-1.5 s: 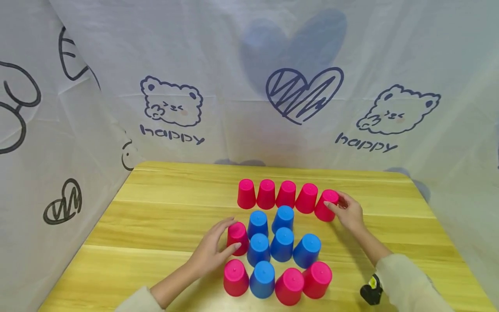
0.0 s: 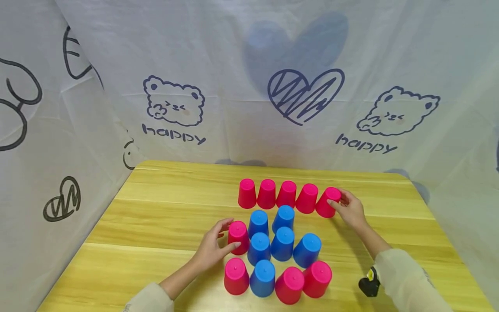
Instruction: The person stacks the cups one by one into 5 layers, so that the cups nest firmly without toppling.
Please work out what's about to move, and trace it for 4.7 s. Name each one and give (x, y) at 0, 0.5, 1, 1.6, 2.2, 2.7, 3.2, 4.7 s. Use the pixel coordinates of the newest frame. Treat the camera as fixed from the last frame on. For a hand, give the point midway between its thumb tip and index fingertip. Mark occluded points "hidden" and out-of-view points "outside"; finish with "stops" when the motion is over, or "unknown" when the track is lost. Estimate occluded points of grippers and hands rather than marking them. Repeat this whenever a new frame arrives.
right hand: (327, 192) (330, 191) (340, 194) (330, 213) (320, 228) (320, 240) (320, 254) (323, 262)

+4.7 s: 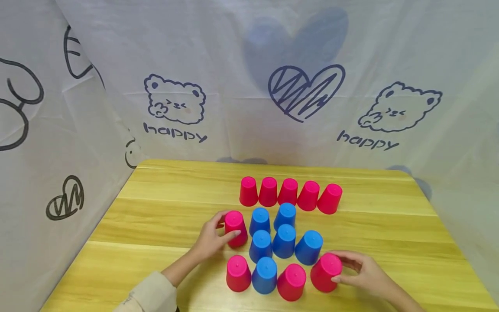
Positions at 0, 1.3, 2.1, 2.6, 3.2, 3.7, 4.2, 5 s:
pink plastic cup: (235, 229) (237, 200) (239, 183) (246, 176) (258, 173) stops
pink plastic cup: (326, 272) (344, 228) (342, 210) (339, 194) (328, 179) (324, 176) stops
left hand: (236, 219) (238, 193) (240, 176) (246, 170) (257, 166) stops
right hand: (324, 258) (343, 219) (341, 200) (339, 186) (326, 170) stops

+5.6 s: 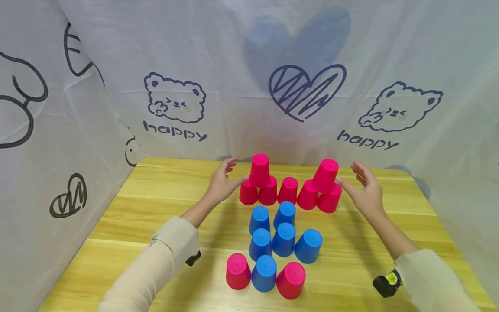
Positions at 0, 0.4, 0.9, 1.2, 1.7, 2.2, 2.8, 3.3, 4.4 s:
pink plastic cup: (239, 271) (239, 271) (239, 271) (239, 271) (239, 271) (239, 271) (238, 271) (238, 270) (234, 251)
pink plastic cup: (291, 280) (291, 280) (291, 280) (291, 280) (291, 280) (291, 280) (291, 279) (292, 280) (302, 261)
left hand: (240, 167) (231, 181) (228, 201) (229, 216) (234, 239) (236, 254) (239, 260) (240, 260) (234, 238)
right hand: (338, 170) (336, 183) (329, 203) (323, 216) (306, 242) (292, 257) (288, 264) (289, 264) (300, 244)

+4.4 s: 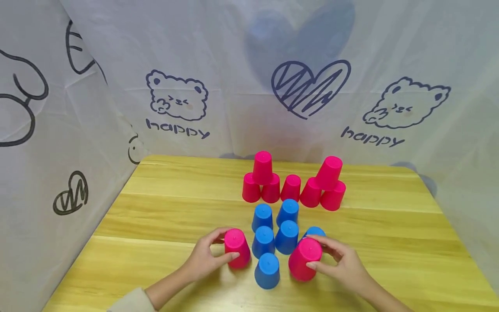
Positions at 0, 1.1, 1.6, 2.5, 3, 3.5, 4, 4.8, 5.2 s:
pink plastic cup: (237, 249) (244, 220) (254, 207) (274, 190) (280, 182) (286, 179) (287, 175) (287, 172) (288, 170)
pink plastic cup: (305, 259) (312, 227) (315, 205) (309, 187) (309, 183) (310, 179) (309, 176) (308, 174) (306, 172)
left hand: (238, 236) (243, 210) (254, 197) (273, 181) (278, 174) (284, 172) (285, 168) (282, 164) (284, 161)
right hand: (303, 243) (312, 212) (314, 192) (306, 175) (306, 170) (306, 169) (305, 166) (304, 162) (303, 160)

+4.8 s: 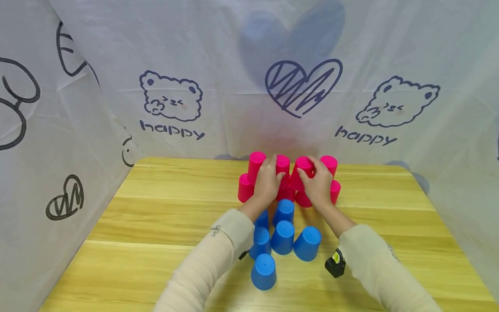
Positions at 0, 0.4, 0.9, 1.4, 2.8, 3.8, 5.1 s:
blue plastic cup: (263, 219) (263, 219) (263, 219) (263, 219) (263, 219) (260, 217) (255, 207)
blue plastic cup: (307, 244) (307, 244) (307, 244) (307, 244) (307, 244) (308, 243) (315, 223)
left hand: (277, 163) (278, 160) (281, 158) (282, 167) (258, 204) (259, 210) (255, 198)
right hand: (299, 161) (298, 159) (299, 154) (306, 165) (304, 226) (307, 233) (315, 214)

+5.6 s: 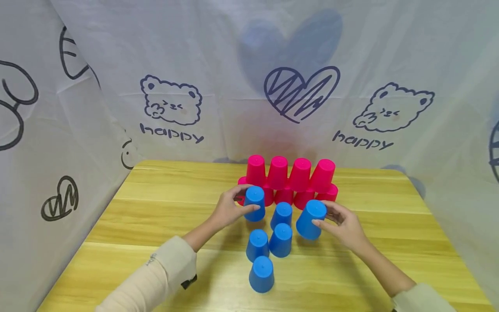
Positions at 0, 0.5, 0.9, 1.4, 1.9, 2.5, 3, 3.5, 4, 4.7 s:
blue plastic cup: (254, 204) (255, 196) (255, 192) (257, 184) (263, 173) (263, 157) (266, 152) (266, 149) stops
blue plastic cup: (311, 219) (309, 212) (307, 204) (304, 188) (301, 171) (296, 158) (295, 153) (294, 150) stops
left hand: (254, 194) (255, 186) (255, 182) (256, 175) (261, 163) (262, 148) (264, 143) (265, 139) stops
right hand: (311, 209) (309, 201) (307, 194) (304, 179) (302, 161) (296, 148) (294, 143) stops

